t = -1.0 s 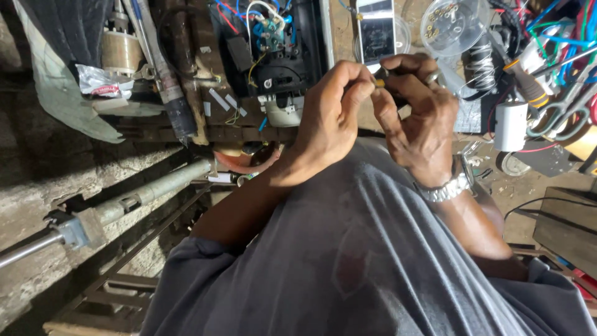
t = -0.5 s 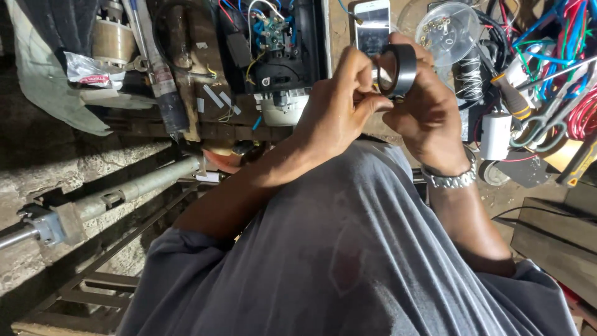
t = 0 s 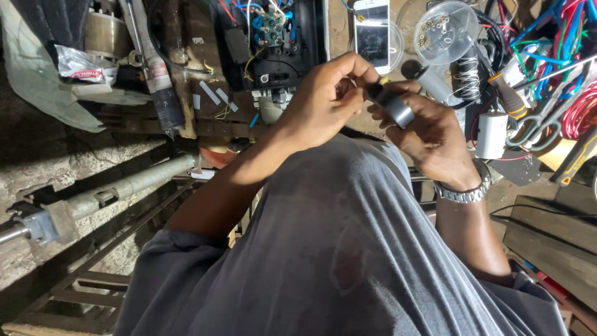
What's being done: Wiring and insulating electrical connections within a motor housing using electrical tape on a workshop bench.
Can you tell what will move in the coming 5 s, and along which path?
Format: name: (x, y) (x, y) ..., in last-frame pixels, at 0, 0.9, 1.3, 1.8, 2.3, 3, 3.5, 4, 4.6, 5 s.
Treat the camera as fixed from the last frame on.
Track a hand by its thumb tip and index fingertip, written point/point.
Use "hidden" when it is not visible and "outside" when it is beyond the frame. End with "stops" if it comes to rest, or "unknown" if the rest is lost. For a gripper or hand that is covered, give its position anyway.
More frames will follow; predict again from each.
black electrical tape roll: (393, 105) (361, 119) (352, 113) (340, 107) (345, 108) (357, 89) (348, 103) (361, 96) (374, 92) (366, 99)
short wire with yellow connector: (381, 82) (369, 105) (348, 115) (344, 130) (343, 130) (364, 107) (330, 94) (341, 95) (357, 98) (344, 90)
white smartphone: (372, 36) (372, 36) (372, 36) (368, 18) (366, 24) (370, 35) stops
left hand: (361, 93)/(372, 86) (373, 107)/(370, 108) (351, 127)/(340, 121) (339, 125)/(343, 124) (337, 124)/(342, 121) (355, 117)/(364, 107) (333, 103)/(328, 98) (342, 100)/(339, 97) (355, 113)/(349, 102) (335, 94)/(338, 98)
right hand: (385, 127)/(377, 114) (361, 123)/(361, 125) (367, 66)/(374, 39) (346, 38)/(391, 10) (348, 44)/(386, 13) (366, 145)/(381, 95) (334, 115)/(330, 98) (346, 110)/(353, 103) (357, 109)/(364, 105) (347, 117)/(354, 100)

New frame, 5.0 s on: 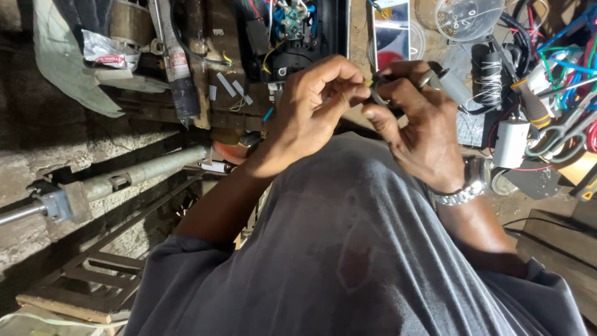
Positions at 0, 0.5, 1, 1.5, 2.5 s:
short wire with yellow connector: (367, 84) (367, 84) (378, 74) (374, 82) (374, 81)
left hand: (357, 88)/(361, 92) (365, 89)/(364, 93) (367, 83)/(371, 82) (368, 92)/(366, 84) (368, 92)/(374, 92)
right hand: (370, 111)/(376, 95) (369, 99)/(380, 95) (375, 94)/(383, 86) (363, 103)/(377, 95) (371, 107)/(382, 98)

